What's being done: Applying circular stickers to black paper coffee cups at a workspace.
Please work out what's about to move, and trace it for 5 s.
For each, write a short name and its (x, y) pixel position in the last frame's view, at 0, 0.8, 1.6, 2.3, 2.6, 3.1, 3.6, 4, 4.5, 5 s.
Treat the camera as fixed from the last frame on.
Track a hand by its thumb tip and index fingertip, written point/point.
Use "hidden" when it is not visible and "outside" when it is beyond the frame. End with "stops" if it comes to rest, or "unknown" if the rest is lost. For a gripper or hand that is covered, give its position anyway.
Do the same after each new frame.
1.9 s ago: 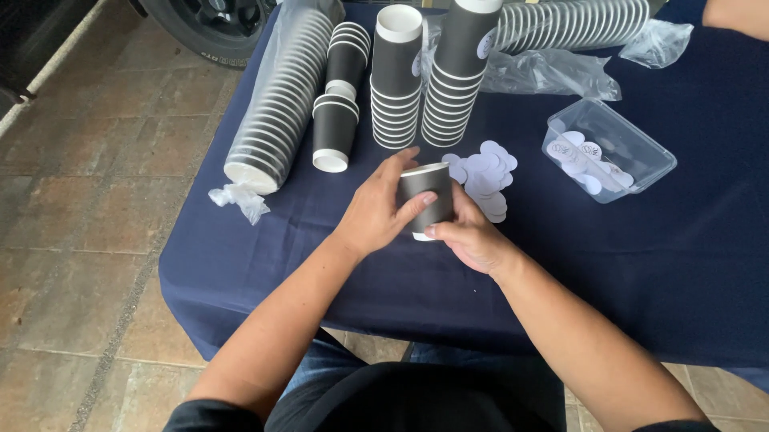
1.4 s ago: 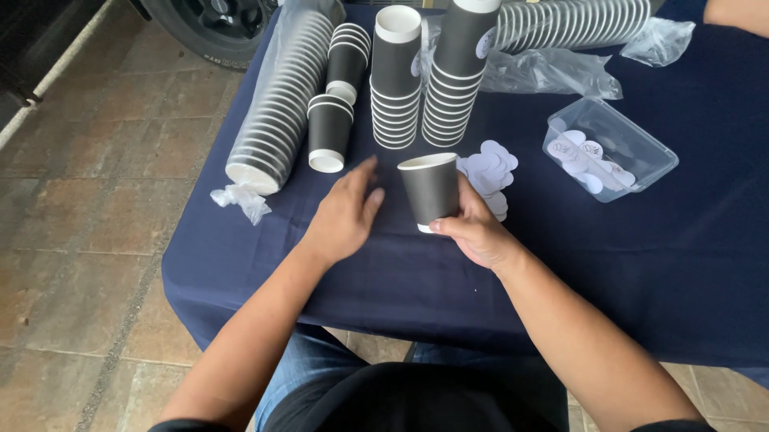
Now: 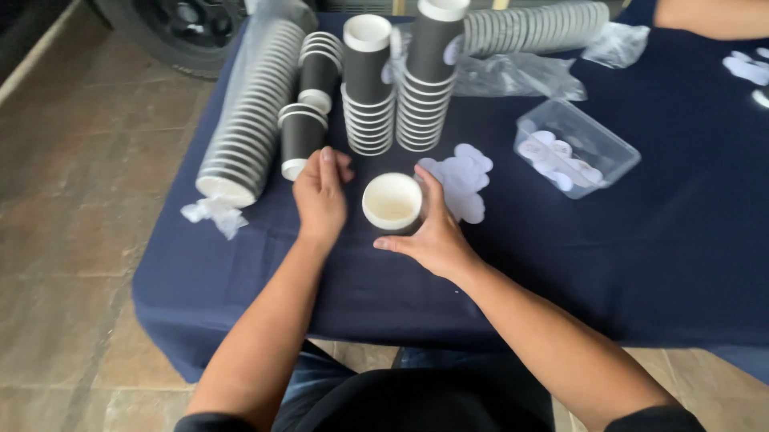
black paper cup: (392, 206) (363, 167) stops
round white logo sticker: hidden hidden hidden (560, 130) (563, 131) (485, 145) (455, 161) stops
left hand: (325, 149)/(349, 163) (371, 196)/(367, 199) (357, 193)/(354, 206) (352, 191)/(349, 205) (351, 191)/(349, 204) (346, 195)/(349, 195) (445, 164)/(448, 162) (448, 164)/(450, 161) (452, 167)/(452, 166) (455, 168)/(457, 165)
right hand: (373, 245)/(420, 164) (540, 153)/(549, 142) (530, 150)/(549, 146) (561, 142)/(556, 121) (566, 128)/(562, 127) (492, 142)/(495, 136) (460, 168)/(463, 162) (452, 172)/(453, 164) stops

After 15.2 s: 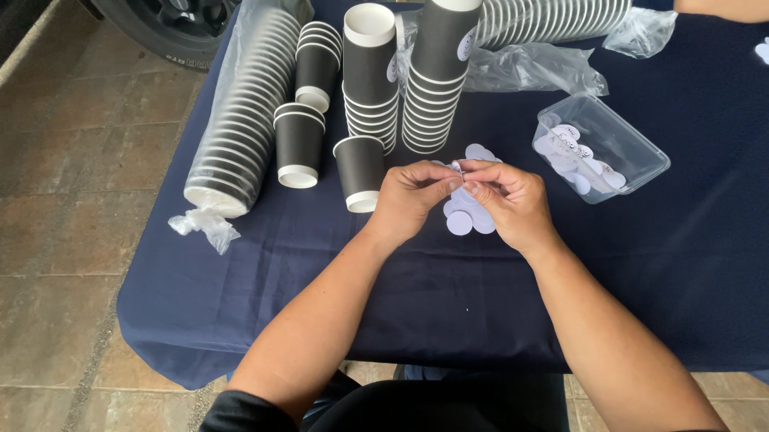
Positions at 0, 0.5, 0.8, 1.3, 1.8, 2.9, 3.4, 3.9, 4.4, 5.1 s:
black paper cup: (361, 172) (361, 172) (361, 172) (361, 172) (361, 172) (361, 172) (361, 172) (383, 177) (453, 169) (440, 166)
round white logo sticker: (459, 170) (459, 170) (459, 170) (459, 170) (459, 170) (481, 209) (476, 182) (474, 162) (487, 166) (473, 169)
left hand: (464, 180)/(463, 173) (462, 181)/(463, 172) (463, 182)/(464, 172) (466, 180)/(465, 172) (465, 178)/(463, 172) (472, 200)/(456, 166) (430, 163)/(416, 147) (393, 183)/(351, 150) (434, 149)/(437, 146) (418, 157)/(431, 160)
right hand: (464, 185)/(464, 177) (463, 185)/(464, 177) (462, 184)/(463, 176) (464, 183)/(465, 175) (465, 183)/(465, 176) (480, 208)/(471, 200) (492, 184)/(487, 179) (490, 168)/(487, 163) (501, 172)/(497, 164) (490, 175)/(486, 171)

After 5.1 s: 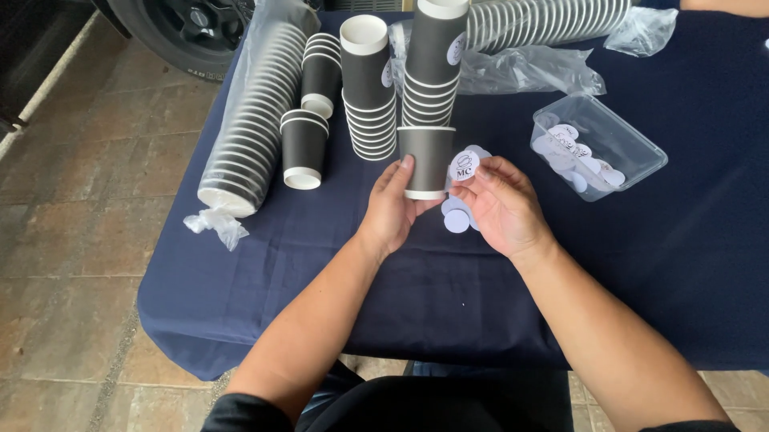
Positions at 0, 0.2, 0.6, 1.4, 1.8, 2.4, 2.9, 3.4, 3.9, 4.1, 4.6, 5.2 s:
black paper cup: (427, 162) (428, 165) (425, 165) (427, 171) (426, 172) (425, 169) (437, 183) (437, 184) (346, 52) (330, 5) (375, 51) (366, 52)
round white logo sticker: (464, 166) (454, 167) (461, 161) (441, 176) (440, 176) (436, 176) (437, 188) (433, 190) (344, 69) (338, 4) (387, 64) (385, 62)
left hand: (411, 156)/(426, 159) (408, 157)/(431, 162) (411, 155)/(432, 166) (413, 160)/(438, 165) (413, 161)/(438, 166) (445, 175)/(433, 165) (433, 171)/(439, 178) (457, 184)/(430, 160) (350, 82)/(305, 47) (333, 12)/outside (395, 45)/outside (334, 144)/(295, 121)
right hand: (479, 171)/(476, 167) (471, 173)/(469, 173) (473, 172)/(474, 169) (455, 181)/(451, 182) (453, 182)/(449, 181) (448, 183)/(447, 182) (447, 173)/(443, 161) (449, 183)/(447, 160) (456, 180)/(449, 163) (461, 179)/(457, 158) (519, 148)/(514, 137) (564, 142)/(573, 135)

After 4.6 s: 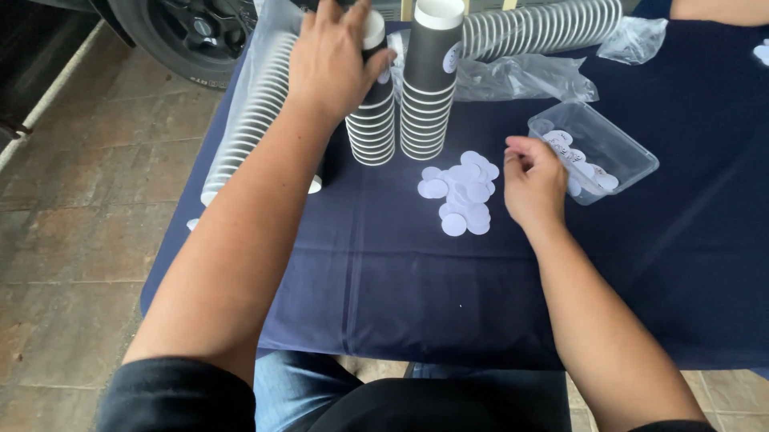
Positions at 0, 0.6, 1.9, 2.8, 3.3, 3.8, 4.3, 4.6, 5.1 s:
black paper cup: (316, 179) (311, 157) (301, 202) (339, 197) stops
black paper cup: (308, 122) (312, 124) (304, 153) (310, 147) stops
round white logo sticker: hidden (555, 140) (534, 133) (445, 175) (447, 170) (440, 170) stops
left hand: (391, 54)/(364, 1) (333, 149)/(295, 127) (331, 206)/(285, 137) (411, 196)/(407, 198) (445, 177)/(447, 173) stops
right hand: (513, 153)/(508, 141) (557, 147)/(566, 140) (538, 131)/(534, 123) (452, 176)/(455, 171) (451, 180)/(453, 170) (447, 183)/(447, 175) stops

